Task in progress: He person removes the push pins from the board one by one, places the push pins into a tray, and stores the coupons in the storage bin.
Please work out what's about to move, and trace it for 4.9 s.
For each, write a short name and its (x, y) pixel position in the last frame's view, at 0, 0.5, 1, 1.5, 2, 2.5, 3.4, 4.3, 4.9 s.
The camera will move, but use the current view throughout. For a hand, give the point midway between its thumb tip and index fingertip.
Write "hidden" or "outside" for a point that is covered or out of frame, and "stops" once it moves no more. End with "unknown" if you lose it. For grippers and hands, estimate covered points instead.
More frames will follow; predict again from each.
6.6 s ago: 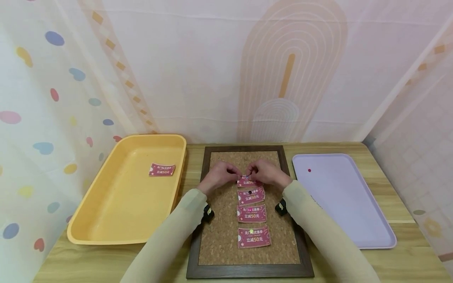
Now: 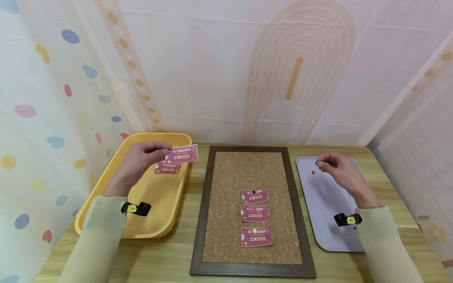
pink coupon: (181, 154) (171, 158) (166, 164) (165, 171) (166, 178) stops
blue push pin: (316, 163) (321, 165) (324, 165) (319, 172) (317, 176) (317, 177) (318, 178) hidden hidden
left hand: (161, 150) (152, 154) (148, 159) (147, 166) (148, 171) (149, 171) (149, 149) (189, 157) (215, 170)
right hand: (306, 163) (310, 165) (312, 165) (308, 171) (306, 175) (304, 175) (306, 169) (289, 169) (267, 176)

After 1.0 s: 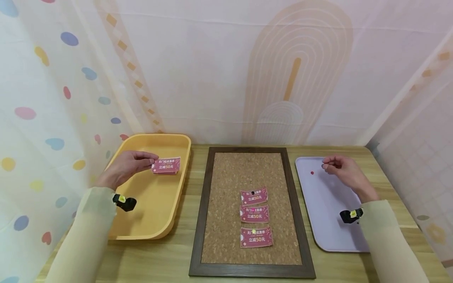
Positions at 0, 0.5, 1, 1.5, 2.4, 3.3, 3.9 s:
pink coupon: (166, 165) (165, 173) (166, 179) stops
blue push pin: (323, 165) (318, 173) (316, 176) (316, 178) (317, 179) hidden hidden
left hand: (147, 160) (146, 168) (148, 172) (148, 172) (148, 150) (188, 158) (214, 171)
right hand: (311, 165) (307, 171) (305, 175) (304, 176) (305, 170) (288, 170) (266, 177)

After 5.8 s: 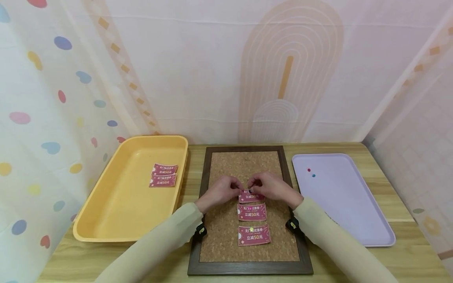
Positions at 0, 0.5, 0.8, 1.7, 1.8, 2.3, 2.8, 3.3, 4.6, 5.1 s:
pink coupon: (251, 196) (251, 196) (251, 196) (251, 196) (251, 196) (251, 196) (251, 196) (251, 196) (248, 190) (241, 184)
black push pin: (250, 190) (250, 190) (250, 190) (250, 190) (250, 190) (250, 191) (250, 191) (251, 191) (258, 185) (263, 181)
left hand: (232, 190) (232, 190) (231, 190) (231, 191) (231, 191) (231, 191) (231, 191) (231, 191) (228, 182) (220, 177)
right hand: (239, 188) (240, 189) (240, 190) (241, 191) (241, 191) (241, 191) (241, 192) (242, 192) (249, 184) (254, 181)

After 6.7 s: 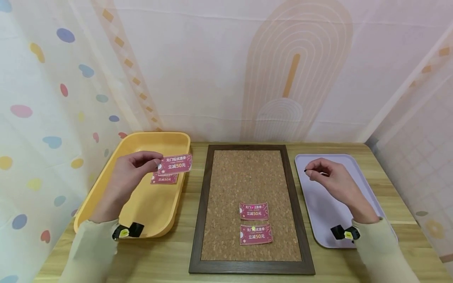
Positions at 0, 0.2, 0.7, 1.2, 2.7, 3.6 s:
pink coupon: (174, 164) (166, 161) (153, 157) (156, 172) (154, 184) (155, 185)
black push pin: (305, 171) (310, 169) (318, 167) (320, 168) (318, 176) (317, 177)
left hand: (152, 159) (145, 156) (135, 153) (139, 166) (138, 179) (140, 161)
right hand: (295, 171) (299, 170) (307, 168) (310, 167) (308, 176) (306, 175)

